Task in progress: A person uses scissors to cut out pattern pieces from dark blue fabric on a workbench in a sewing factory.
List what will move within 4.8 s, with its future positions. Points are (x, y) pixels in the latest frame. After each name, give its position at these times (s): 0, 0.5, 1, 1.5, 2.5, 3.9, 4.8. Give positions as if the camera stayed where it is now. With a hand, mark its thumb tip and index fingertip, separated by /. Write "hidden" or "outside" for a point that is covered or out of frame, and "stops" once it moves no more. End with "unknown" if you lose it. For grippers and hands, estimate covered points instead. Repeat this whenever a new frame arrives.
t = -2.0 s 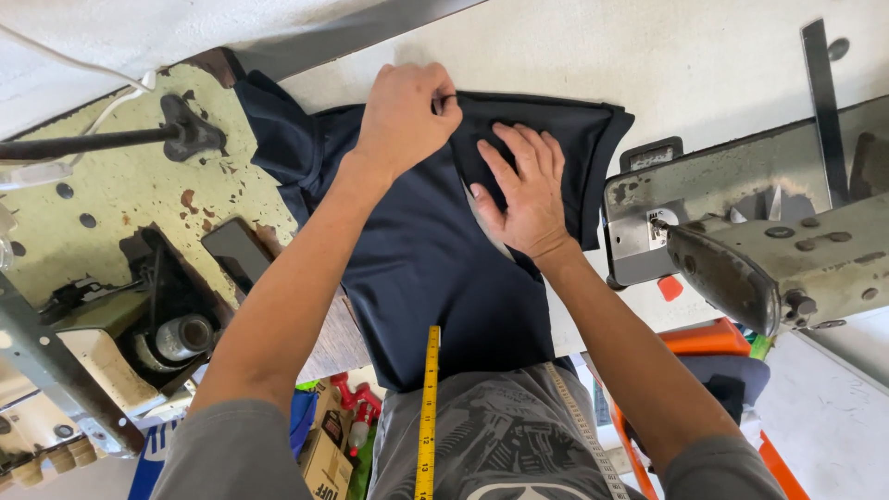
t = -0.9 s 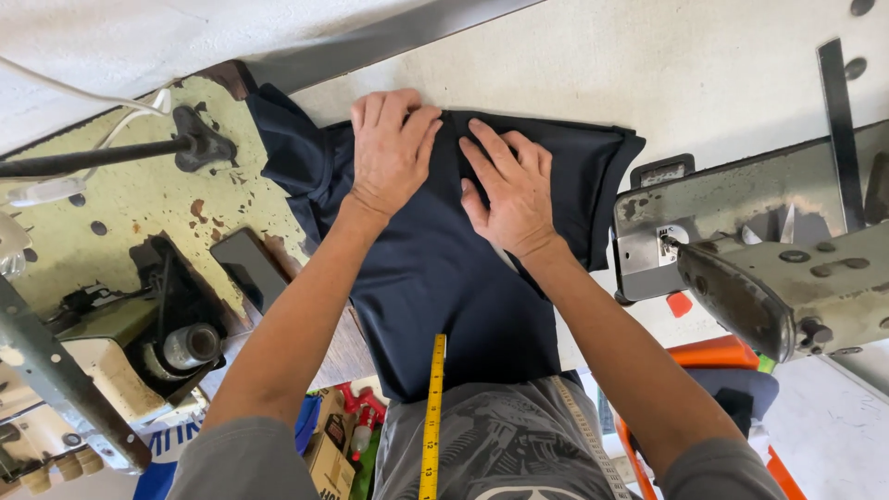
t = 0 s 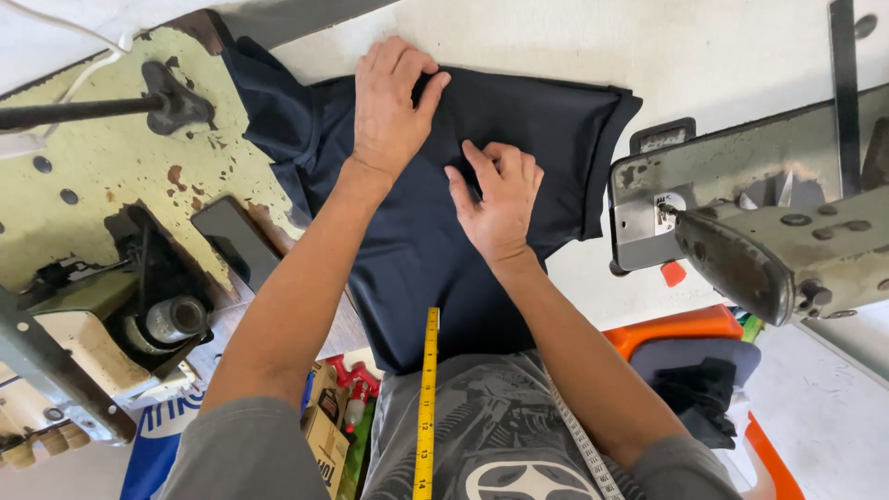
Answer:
dark navy shirt body: (406, 239) (408, 242) (409, 251) (409, 249) (417, 236) (417, 225) (400, 221)
dark navy sleeve piece: (539, 150) (539, 154) (534, 161) (537, 164) (539, 182) (541, 195) (550, 121)
metal tailor's scissors: hidden hidden (743, 295) (743, 295) (743, 295) (743, 295) (765, 291)
left hand: (444, 71)/(431, 76) (466, 143)/(479, 133) (456, 152)/(477, 155) (481, 200)/(499, 197) (486, 217)/(502, 223) (523, 266)/(540, 261) (611, 163)/(639, 132)
right hand: (451, 167)/(466, 146) (462, 168)/(464, 158) (473, 223)/(494, 203) (486, 216)/(488, 217) (521, 258)/(523, 251) (563, 259)/(570, 243) (768, 296)/(786, 276)

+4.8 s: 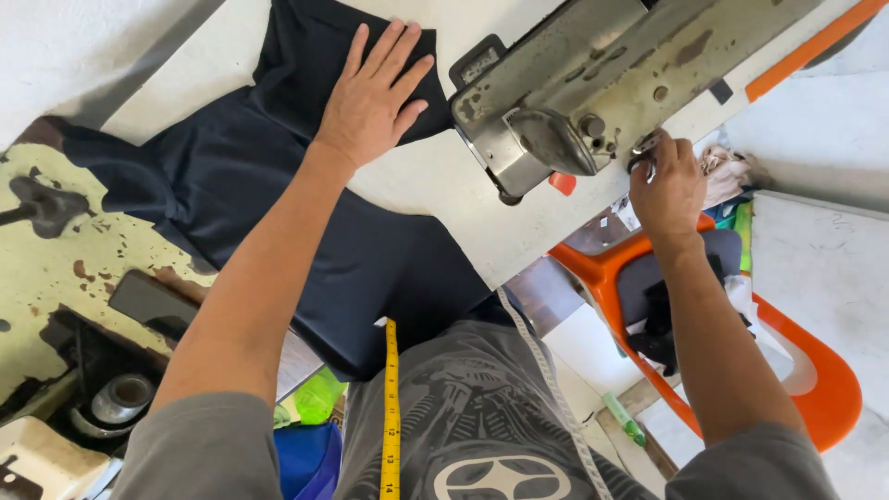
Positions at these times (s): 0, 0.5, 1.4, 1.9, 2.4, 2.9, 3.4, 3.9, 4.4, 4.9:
dark navy sleeve piece: (347, 81) (334, 95) (334, 92) (334, 95) (329, 98) (331, 98) (332, 92) (350, 104) (402, 136) (401, 124)
metal tailor's scissors: (643, 158) (512, 258) (452, 215) (466, 225) (443, 184) (441, 186) (441, 178) (599, 203) (619, 176) (619, 176)
left hand: (426, 97)/(431, 58) (429, 147)/(423, 106) (422, 134)/(415, 141) (420, 132)/(420, 132) (417, 134)/(414, 124) (413, 130)/(411, 127) (420, 133)/(414, 130) (451, 166)/(458, 142) (385, 170)/(384, 133) (239, 147)/(187, 111)
right hand: (650, 162)/(656, 137) (505, 297)/(509, 291) (440, 249)/(449, 257) (455, 266)/(466, 270) (423, 228)/(444, 223) (421, 225)/(442, 235) (421, 219)/(441, 234) (565, 236)/(586, 239) (556, 207)/(576, 180) (449, 171)/(479, 139)

